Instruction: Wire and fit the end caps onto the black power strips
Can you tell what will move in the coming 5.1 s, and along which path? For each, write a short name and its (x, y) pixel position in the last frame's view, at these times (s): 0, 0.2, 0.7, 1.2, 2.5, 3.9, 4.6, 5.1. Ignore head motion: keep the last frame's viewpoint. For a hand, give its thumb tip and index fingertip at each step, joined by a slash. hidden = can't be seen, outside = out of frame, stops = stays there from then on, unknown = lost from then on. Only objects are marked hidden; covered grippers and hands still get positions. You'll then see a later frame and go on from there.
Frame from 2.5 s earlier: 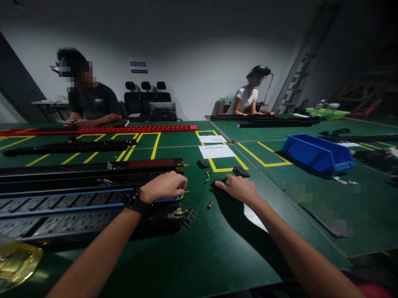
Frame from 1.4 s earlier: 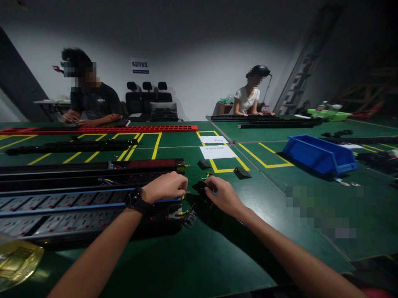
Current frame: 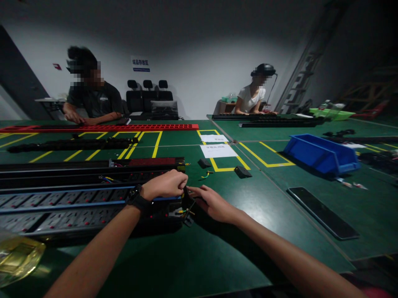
short yellow-green ground wire: hidden hidden hidden hidden hidden (207, 185) (182, 180) (181, 182)
left hand: (179, 190)/(179, 191) (178, 190)/(179, 191) (186, 183)/(182, 181) (186, 185)/(185, 182) (186, 185)/(183, 183) (210, 193)/(206, 190) (182, 167)/(179, 167) (176, 174)/(175, 173)
right hand: (198, 201)/(184, 189) (198, 202)/(184, 188) (199, 202)/(184, 188) (203, 205)/(185, 207) (215, 188)/(203, 191) (204, 192)/(206, 192) (203, 181)/(200, 186) (199, 185)/(199, 190)

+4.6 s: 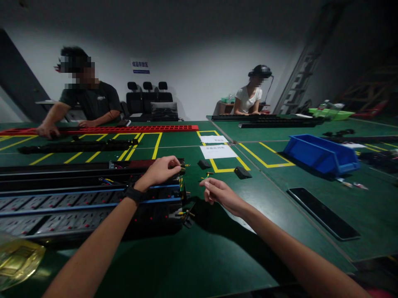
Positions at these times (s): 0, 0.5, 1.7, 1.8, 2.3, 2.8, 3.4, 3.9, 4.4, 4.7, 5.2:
left hand: (182, 168)/(179, 169) (176, 175)/(175, 174) (177, 177)/(176, 177) (177, 176)/(176, 177) (175, 175)/(176, 177) (179, 176)/(180, 178) (177, 176)/(182, 177) (181, 176)/(182, 178) stops
right hand: (203, 183)/(200, 187) (199, 186)/(199, 191) (196, 195)/(196, 202) stops

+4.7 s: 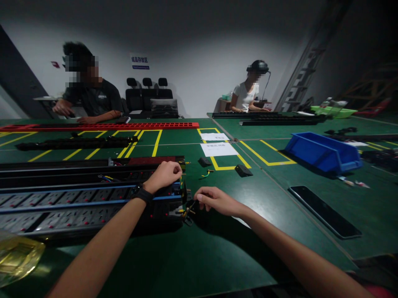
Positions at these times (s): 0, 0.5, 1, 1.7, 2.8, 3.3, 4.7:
black plastic end cap: (244, 171) (244, 171) (244, 171) hidden (216, 172) (203, 180) (196, 183)

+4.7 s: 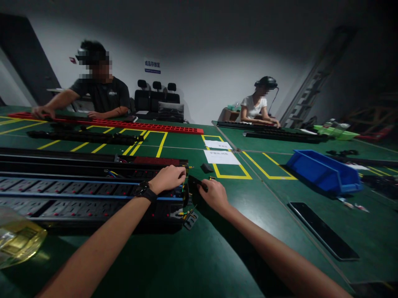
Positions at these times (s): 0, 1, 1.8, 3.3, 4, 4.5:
black plastic end cap: (199, 187) (193, 187) (194, 185) (189, 184) stops
right hand: (200, 185)/(202, 189) (192, 188)/(189, 183) (193, 191)/(188, 174) (195, 191)/(185, 176) stops

